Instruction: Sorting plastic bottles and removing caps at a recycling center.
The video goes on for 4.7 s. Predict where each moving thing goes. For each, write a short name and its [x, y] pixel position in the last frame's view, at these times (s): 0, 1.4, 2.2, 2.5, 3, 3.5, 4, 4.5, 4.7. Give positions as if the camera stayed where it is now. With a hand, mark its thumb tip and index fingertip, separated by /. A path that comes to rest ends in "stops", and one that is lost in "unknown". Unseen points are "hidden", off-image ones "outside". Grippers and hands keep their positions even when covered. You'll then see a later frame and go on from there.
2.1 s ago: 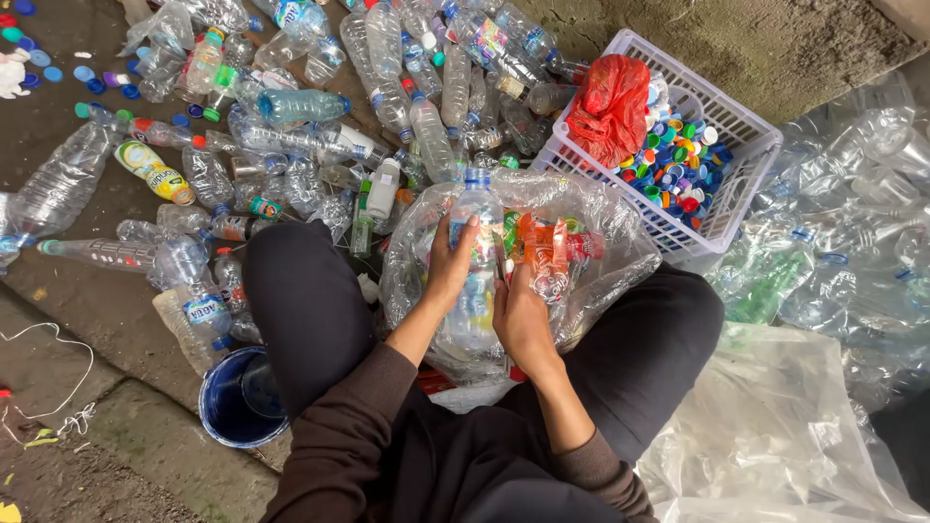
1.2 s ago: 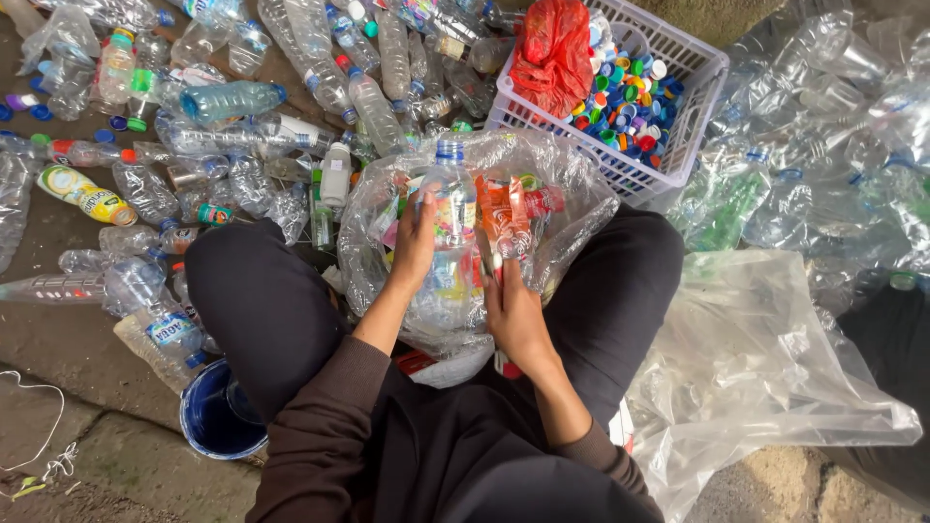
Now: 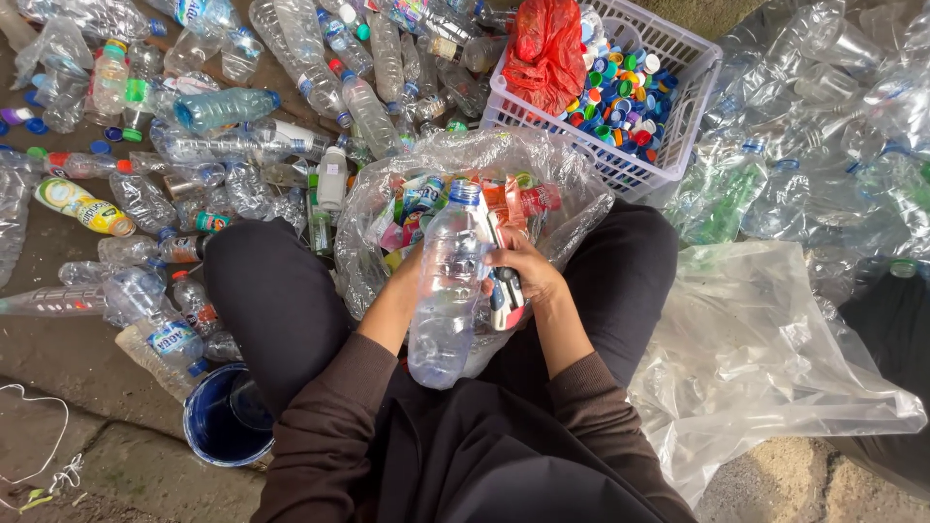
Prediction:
red and white utility knife: [503, 276] [524, 240] [531, 255] [527, 252] [515, 248] [506, 247] [497, 242] [499, 239] [494, 245]
clear bottle with blue neck ring: [449, 285] [416, 204] [474, 195] [476, 207] [462, 238] [457, 270] [447, 277] [444, 266] [446, 255]
left hand: [455, 209]/[461, 220] [433, 194]/[405, 187] [468, 259]/[447, 237] [470, 253]/[465, 234] [458, 237]/[446, 224] [459, 227]/[446, 217] [443, 227]/[430, 239] [451, 217]/[438, 226] [446, 212]/[434, 223]
right hand: [487, 262]/[478, 247] [491, 251]/[518, 259] [498, 254]/[515, 261] [495, 256]/[513, 264] [484, 269]/[499, 269] [472, 268]/[496, 271] [462, 269]/[492, 269] [465, 247]/[481, 262] [471, 259]/[485, 260]

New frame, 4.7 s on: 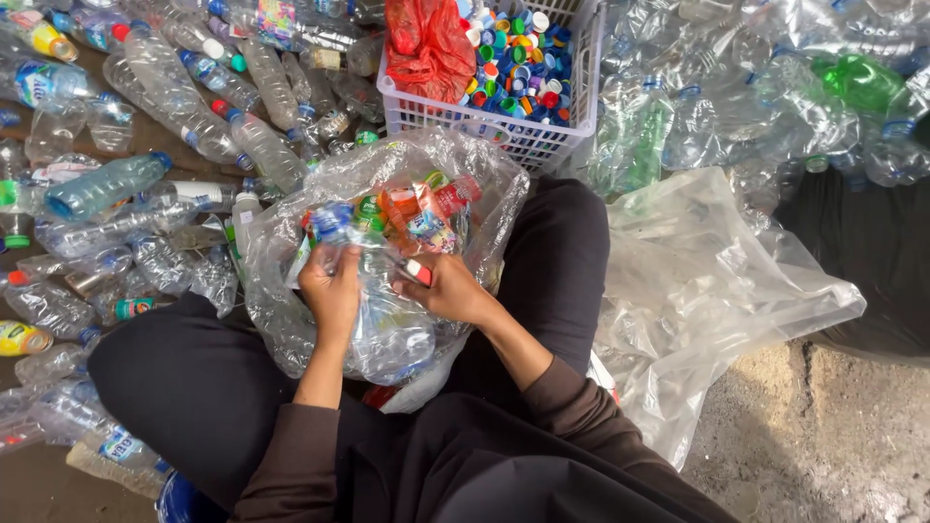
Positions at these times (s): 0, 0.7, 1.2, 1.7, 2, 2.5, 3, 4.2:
red and white utility knife: [416, 270] [736, 90] [527, 156] [497, 125] [473, 114] [465, 119] [400, 135] [396, 298]
crumpled large clear bottle: hidden hidden [317, 179] [317, 179] [317, 179] [315, 173] [298, 116] [356, 231]
Le Minerale bottle label: hidden hidden hidden [310, 180] [310, 180] [315, 175] [300, 155] [362, 271]
frosted clear bottle with blue cap: [267, 150] [267, 150] [267, 150] [254, 156] [255, 144] [245, 147] stops
left hand: [360, 248]/[351, 263] [322, 244]/[314, 231] [183, 179]/[168, 169] [255, 154]/[234, 179] [281, 186]/[246, 177] [301, 172]/[295, 176] [275, 163]/[237, 100] [338, 248]/[325, 251]
right hand: [396, 292]/[411, 288] [760, 24]/[756, 43] [540, 109]/[535, 116] [501, 92]/[489, 90] [475, 94]/[466, 86] [465, 100]/[462, 90] [361, 160]/[393, 120] [384, 305]/[395, 297]

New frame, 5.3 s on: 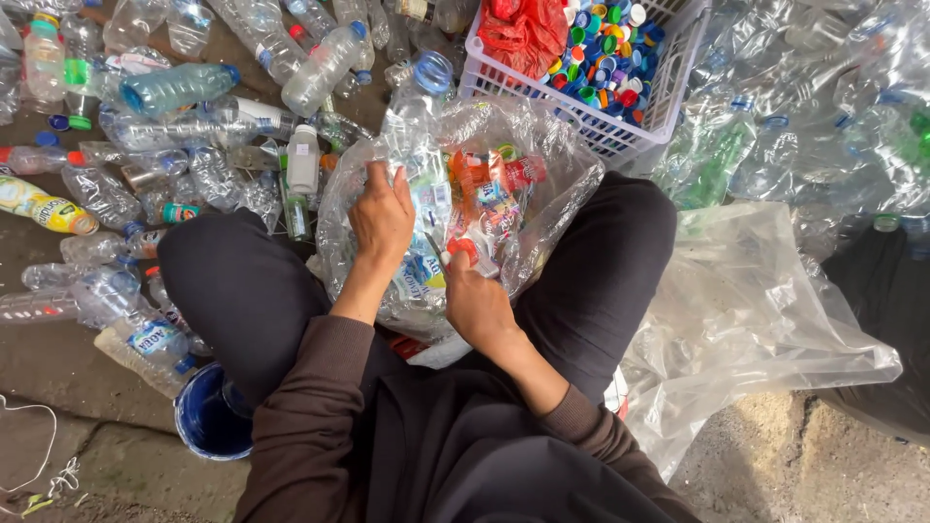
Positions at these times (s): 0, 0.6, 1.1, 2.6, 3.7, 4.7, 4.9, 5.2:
red and white utility knife: [452, 261] [463, 207] [488, 215] [460, 224] [467, 240] [500, 206] [478, 248] [614, 232]
crumpled large clear bottle: [416, 174] [425, 169] [425, 178] [414, 181] [362, 153] [355, 138] [386, 139] [586, 131]
Le Minerale bottle label: [426, 211] [435, 221] [426, 236] [421, 228] [424, 238] [437, 225] [413, 246] [458, 239]
left hand: [404, 172]/[387, 169] [414, 181]/[399, 176] [392, 173]/[396, 212] [408, 195]/[405, 191] [377, 163]/[383, 166] [372, 153]/[365, 153] [397, 173]/[396, 174] [442, 204]/[441, 207]
right hand: [450, 279]/[461, 271] [433, 241]/[469, 199] [458, 226]/[471, 211] [436, 244]/[447, 245] [445, 267]/[457, 268] [470, 219]/[483, 230] [444, 243]/[461, 249] [607, 205]/[615, 209]

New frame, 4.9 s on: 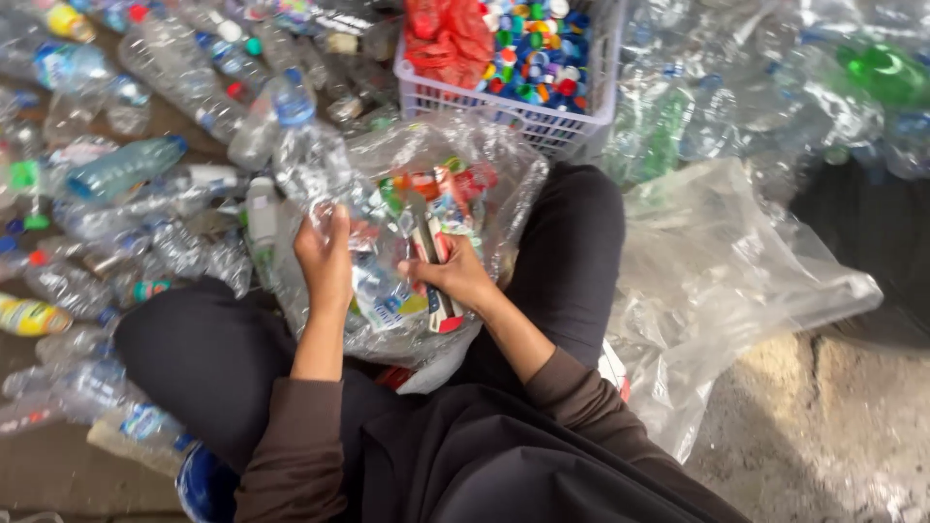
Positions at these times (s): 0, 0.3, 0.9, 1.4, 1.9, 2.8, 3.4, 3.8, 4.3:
red and white utility knife: [434, 269] [562, 226] [702, 206] [764, 206] [660, 355] [641, 304] [507, 104] [478, 97] [473, 105]
crumpled large clear bottle: [323, 182] [515, 135] hidden hidden hidden hidden hidden hidden hidden
Le Minerale bottle label: [381, 276] [426, 269] stops
small square white bottle: [262, 212] [262, 212] [262, 212] [262, 212] [262, 212] [262, 212] [262, 212] [251, 202] [267, 180]
white bottle cap: [262, 185] [262, 185] [262, 185] [262, 185] [262, 185] [262, 185] [262, 185] [241, 174] [254, 150]
large empty translucent plastic bag: [705, 283] [705, 283] [705, 283] [719, 265] [706, 313] [719, 297] stops
left hand: [341, 212]/[341, 213] [393, 232]/[394, 235] [447, 319]/[447, 314] [450, 342]/[443, 339] [456, 343]/[448, 338] [237, 266]/[224, 256] [192, 167]/[186, 179] [267, 210]/[233, 191] [264, 180]/[259, 172]
right hand: [400, 270]/[418, 273] [549, 202]/[559, 203] [721, 173]/[715, 172] [721, 204]/[813, 174] [651, 368]/[650, 363] [626, 297]/[627, 289] [491, 94]/[493, 83] [465, 96]/[466, 86] [461, 106]/[461, 94]

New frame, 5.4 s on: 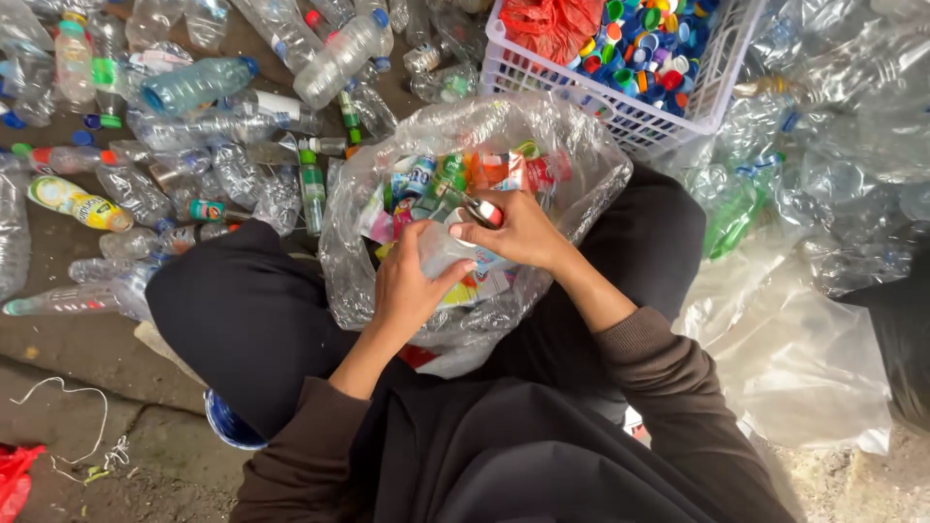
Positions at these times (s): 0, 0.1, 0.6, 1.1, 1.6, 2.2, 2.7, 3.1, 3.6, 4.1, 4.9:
red and white utility knife: [477, 208] [480, 213] [511, 215] [622, 156] [516, 210] [507, 237] [487, 253] [495, 261] [490, 258] [477, 254] [492, 235]
small square white bottle: [445, 247] [448, 250] [458, 293] [444, 265] [466, 215] [444, 212] [439, 222] [430, 216] [426, 215] [424, 214] [440, 225]
white bottle cap: [461, 219] [462, 223] [483, 233] [638, 68] [631, 66] stops
left hand: [472, 267]/[431, 225] [475, 268]/[438, 229] [442, 235]/[476, 261] [416, 223]/[445, 222] [413, 180]/[438, 172] [425, 200]/[432, 189] [439, 210]/[422, 189] [437, 209]/[410, 186] [429, 211]/[404, 190] [426, 209]/[401, 190] [443, 215]/[415, 196]
right hand: [455, 233]/[475, 229] [458, 236]/[481, 234] [498, 241]/[475, 216] [661, 86]/[655, 73] [478, 237]/[489, 197] [499, 230]/[487, 191] [476, 263]/[462, 219] [465, 259]/[454, 218] [460, 259]/[444, 217] [466, 258]/[448, 216] [487, 223]/[470, 189]

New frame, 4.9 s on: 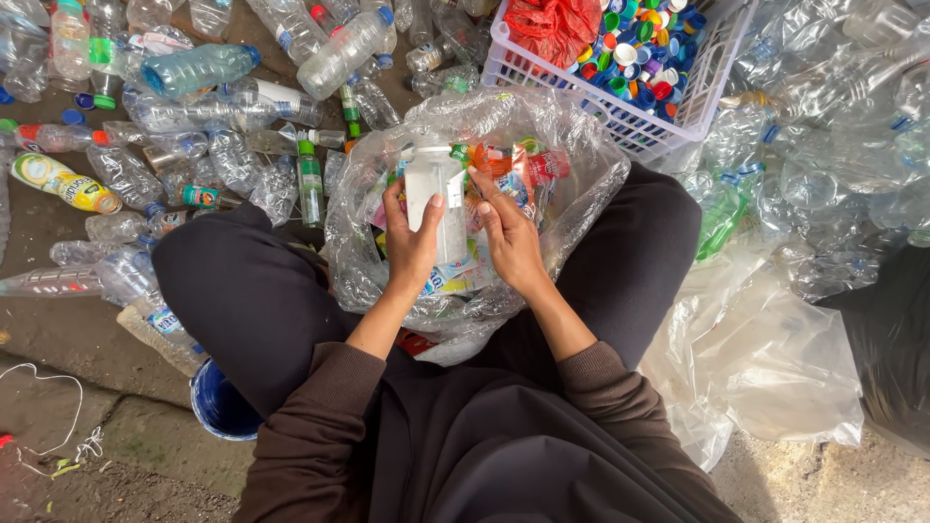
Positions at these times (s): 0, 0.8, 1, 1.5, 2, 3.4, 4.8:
red and white utility knife: [487, 215] [491, 220] [526, 204] [503, 228] [484, 237] [491, 229] [497, 229]
left hand: [439, 194]/[412, 176] [454, 205]/[431, 187] [447, 211]/[427, 185] [467, 231]/[428, 183] [456, 223]/[442, 187] [440, 210]/[433, 193] [441, 217]/[433, 203]
right hand: [483, 202]/[467, 168] [482, 208]/[464, 178] [520, 186]/[507, 157] [491, 225]/[493, 200] [468, 237]/[451, 204] [491, 214]/[471, 184] [498, 211]/[481, 179]

